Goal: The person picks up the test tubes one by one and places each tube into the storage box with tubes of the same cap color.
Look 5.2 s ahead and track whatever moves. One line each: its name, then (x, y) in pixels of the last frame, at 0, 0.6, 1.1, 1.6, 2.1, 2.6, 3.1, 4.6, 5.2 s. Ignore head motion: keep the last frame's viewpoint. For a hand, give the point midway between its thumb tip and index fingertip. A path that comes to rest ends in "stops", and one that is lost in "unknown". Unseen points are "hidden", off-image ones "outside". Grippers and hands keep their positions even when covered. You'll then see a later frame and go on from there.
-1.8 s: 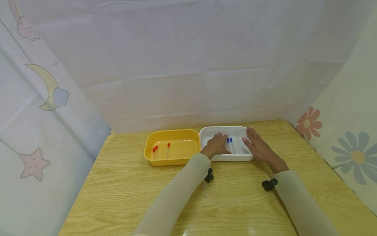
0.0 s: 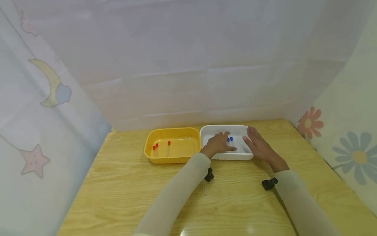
left hand: (237, 141) (242, 137) (246, 140) (243, 143) (241, 146) (238, 151) (231, 157) (223, 170) (223, 174)

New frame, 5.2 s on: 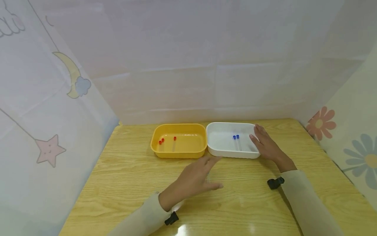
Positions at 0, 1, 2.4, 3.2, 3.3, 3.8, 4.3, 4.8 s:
left hand: (227, 172) (217, 180) (214, 183) (214, 183) (213, 183) (213, 183) (213, 183) (216, 177)

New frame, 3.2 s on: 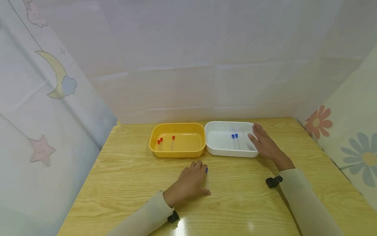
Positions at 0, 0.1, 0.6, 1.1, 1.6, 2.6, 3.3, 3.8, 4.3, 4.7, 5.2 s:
blue-capped test tube: (207, 180) (207, 180) (208, 179) (208, 180) (211, 176) (216, 173) (220, 168) (221, 160) (225, 156) (225, 151) (225, 146)
left hand: (213, 183) (212, 182) (212, 182) (212, 182) (215, 177) (221, 173) (223, 169) (225, 162) (229, 156) (229, 152) (229, 147)

